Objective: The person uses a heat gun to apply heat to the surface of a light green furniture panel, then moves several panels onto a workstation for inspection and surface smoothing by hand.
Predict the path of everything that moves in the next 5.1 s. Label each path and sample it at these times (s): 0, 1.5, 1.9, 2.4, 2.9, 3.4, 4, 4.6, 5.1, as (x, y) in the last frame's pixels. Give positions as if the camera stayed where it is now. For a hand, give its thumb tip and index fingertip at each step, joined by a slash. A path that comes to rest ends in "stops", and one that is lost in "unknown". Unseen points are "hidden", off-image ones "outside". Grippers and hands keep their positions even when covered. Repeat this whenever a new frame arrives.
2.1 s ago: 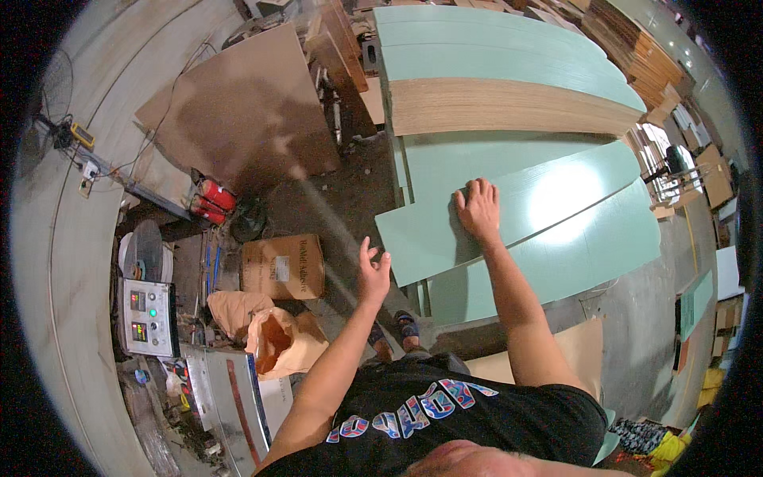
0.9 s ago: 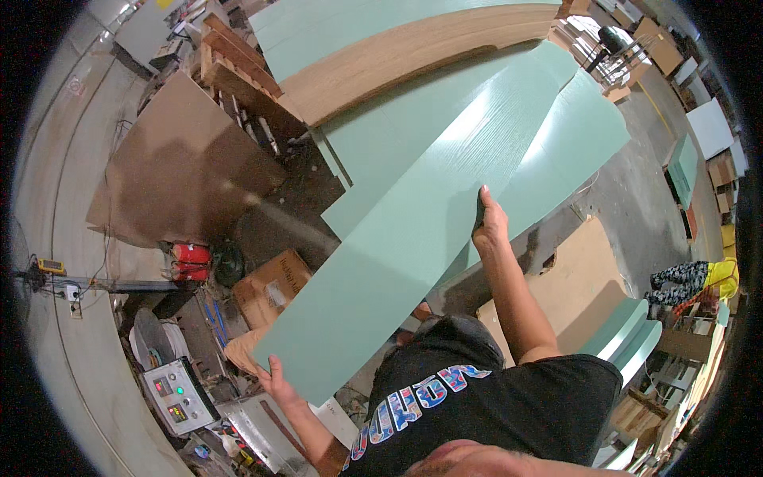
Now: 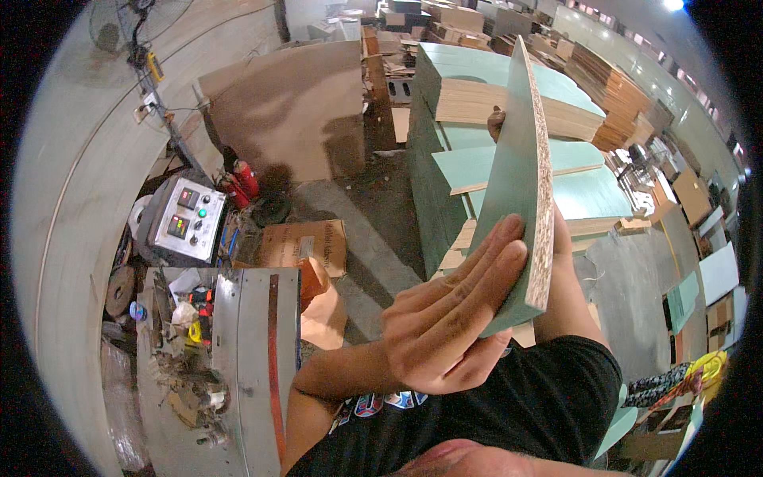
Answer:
long light green furniture panel: (522, 155) (500, 167) (513, 155) (418, 175) (400, 211) (309, 319) (279, 399) (289, 383) (297, 374)
left hand: (497, 311)/(502, 230) (482, 319)/(476, 256) (494, 307)/(483, 234) (339, 262)/(296, 235) (321, 355)/(306, 352) (292, 468)/(286, 469) outside (233, 423)/(237, 415) (225, 409)/(225, 407)
right hand: (518, 98)/(499, 101) (498, 112)/(477, 116) (502, 111)/(484, 113) (476, 118)/(465, 119) (446, 144)/(436, 150) (336, 255)/(331, 266) (305, 352)/(308, 358) (306, 363)/(321, 366) (336, 329)/(340, 335)

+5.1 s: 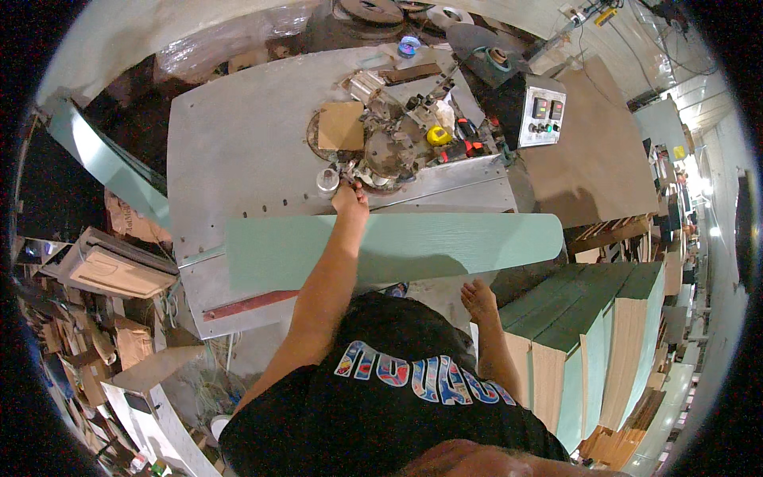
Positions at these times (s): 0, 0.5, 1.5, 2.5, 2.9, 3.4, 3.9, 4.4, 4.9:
long light green furniture panel: (408, 247) (406, 247) (403, 248) (403, 246) (414, 245) (417, 242) (422, 235) (413, 230) (404, 234)
left hand: (343, 179)/(347, 179) (337, 185)/(338, 181) (306, 195)/(322, 197) (305, 189)/(320, 195) (321, 201)/(323, 201) (254, 255)/(217, 250) (252, 253)/(213, 251) (251, 268)/(230, 250) (253, 273)/(238, 255)
right hand: (476, 279)/(468, 282) (478, 276)/(472, 276) (477, 274)/(471, 273) (475, 273)/(469, 274) (480, 270)/(473, 271) (485, 259)/(484, 264) (491, 249)/(487, 257) (444, 233)/(452, 247) (449, 238)/(462, 258)

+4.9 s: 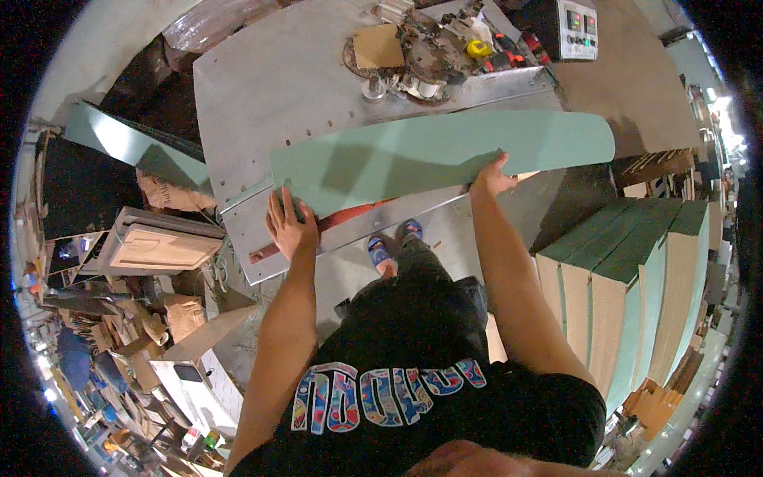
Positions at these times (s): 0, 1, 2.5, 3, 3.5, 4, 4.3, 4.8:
long light green furniture panel: (447, 149) (427, 156) (508, 145) (514, 143) (489, 144) (449, 144) (417, 151) (391, 155)
left hand: (294, 211)/(276, 194) (296, 216)/(276, 199) (420, 160)/(386, 149) (430, 151)/(401, 141) (388, 151)/(358, 149) (352, 153)/(319, 153) (323, 147)/(296, 133) (322, 174)/(307, 139)
right hand: (492, 154)/(507, 176) (495, 158)/(508, 178) (559, 162)/(550, 160) (564, 158)/(554, 157) (547, 157)/(536, 157) (422, 196)/(417, 170) (399, 201)/(393, 174) (372, 202)/(365, 174)

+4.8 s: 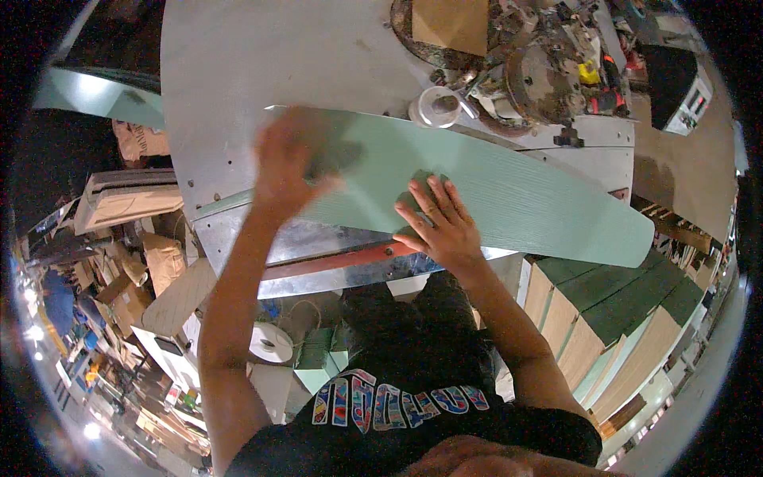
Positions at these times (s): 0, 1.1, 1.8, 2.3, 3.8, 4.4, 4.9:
long light green furniture panel: (447, 181) (415, 179) (389, 178) (361, 174) (347, 180) (317, 179) (291, 185)
left hand: (344, 185)/(331, 128) (386, 223)/(345, 190) (332, 164)/(295, 157) (389, 188)/(358, 173) (277, 179)/(259, 177) (238, 172)/(195, 162) (145, 173)/(143, 165)
right hand: (403, 235)/(404, 202) (438, 242)/(443, 209) (481, 257)/(485, 232) (455, 244)/(451, 215) (521, 233)/(534, 199) (489, 234)/(500, 194) (458, 238)/(528, 186)

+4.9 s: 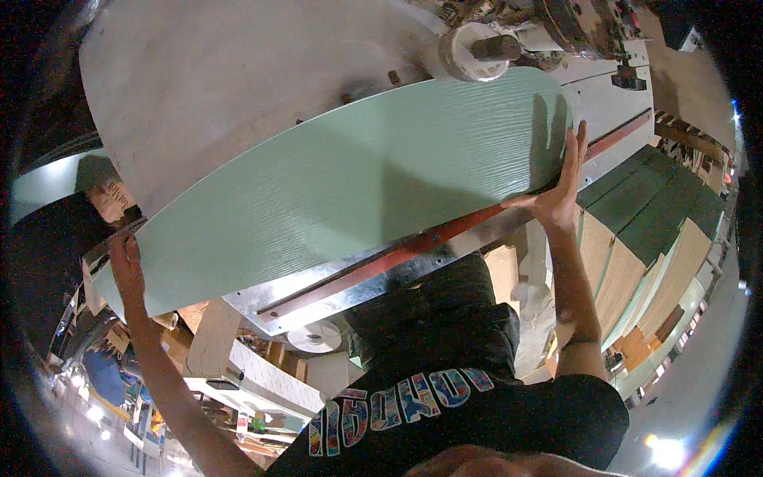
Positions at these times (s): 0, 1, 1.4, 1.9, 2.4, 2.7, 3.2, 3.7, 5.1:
long light green furniture panel: (292, 197) (271, 231) (262, 229) (257, 229) (308, 215) (345, 208) (383, 213) (416, 240) (488, 188)
left hand: (131, 240)/(126, 231) (145, 298)/(141, 290) (151, 308)/(151, 301) (167, 311)/(170, 310) (227, 338)/(230, 339) (282, 346)/(281, 342) (372, 340)/(375, 338) (416, 322)/(412, 315) (480, 219)/(456, 215)
right hand: (503, 199)/(571, 128) (441, 220)/(493, 131) (421, 211)/(453, 117) (418, 179)/(432, 104) (416, 171)/(410, 132) (447, 90)/(487, 59) (447, 91)/(461, 47) (516, 245)/(528, 220) (594, 239)/(585, 231)

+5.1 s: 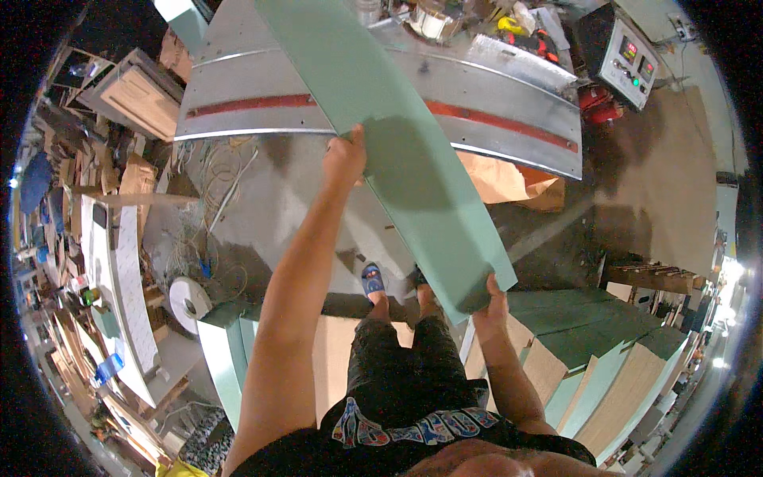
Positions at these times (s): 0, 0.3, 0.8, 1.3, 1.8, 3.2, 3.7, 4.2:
long light green furniture panel: (376, 119) (370, 99) (352, 77) (346, 71) (325, 63) (285, 51) (268, 76) (254, 85)
left hand: (356, 126)/(346, 144) (377, 102)/(338, 72) (375, 77)/(343, 54) (346, 66)/(315, 46) (321, 56)/(291, 41) (231, 53)/(210, 51) (159, 84)/(165, 85) (151, 100)/(159, 101)
right hand: (493, 277)/(485, 269) (508, 248)/(498, 241) (515, 207)/(545, 203) (480, 220)/(513, 187) (470, 183)/(500, 167) (391, 120)/(422, 102) (367, 122)/(395, 92) (344, 117)/(366, 84)

